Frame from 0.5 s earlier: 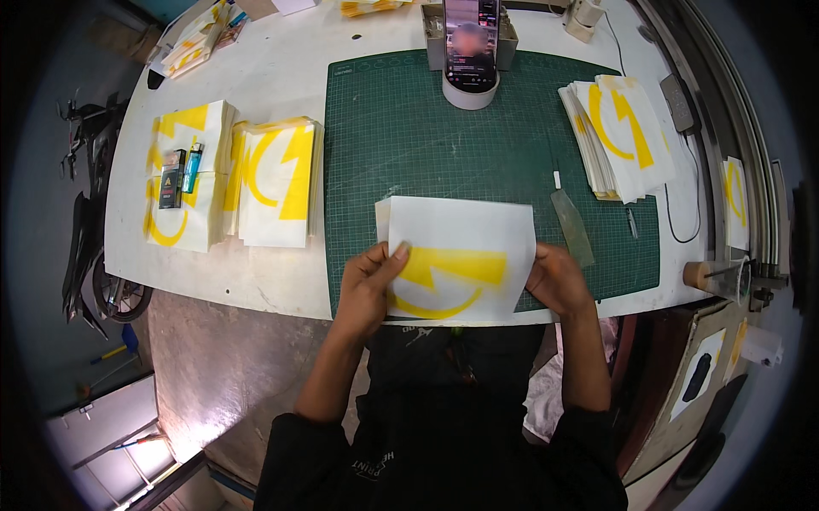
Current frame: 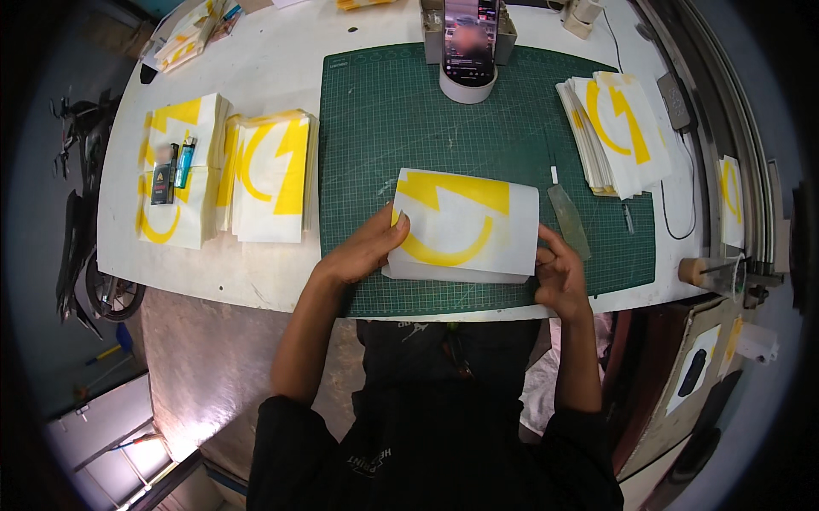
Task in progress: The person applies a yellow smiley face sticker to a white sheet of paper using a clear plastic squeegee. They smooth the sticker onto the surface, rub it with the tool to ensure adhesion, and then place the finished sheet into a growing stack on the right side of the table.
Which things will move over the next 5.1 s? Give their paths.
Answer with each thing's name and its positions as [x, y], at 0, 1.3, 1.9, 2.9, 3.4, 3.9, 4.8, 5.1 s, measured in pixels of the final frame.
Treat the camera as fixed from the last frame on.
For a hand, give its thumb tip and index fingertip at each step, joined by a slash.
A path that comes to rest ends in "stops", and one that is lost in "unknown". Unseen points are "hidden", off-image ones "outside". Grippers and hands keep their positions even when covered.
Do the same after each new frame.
white paper bag with yellow print: [463, 226] [447, 214] [447, 223] [447, 221] [447, 217] [448, 216] [441, 227] [444, 225]
left hand: [410, 221]/[424, 201] [430, 278]/[450, 256] [415, 307]/[410, 266] [409, 277]/[421, 237] [409, 279]/[408, 172] [412, 273]/[409, 170] [397, 261]/[366, 226] [387, 254]/[376, 225]
right hand: [518, 271]/[522, 225] [482, 276]/[481, 259] [440, 303]/[449, 277] [482, 273]/[482, 223] [475, 279]/[455, 172] [485, 250]/[500, 172] [497, 263]/[481, 250] [501, 255]/[484, 246]

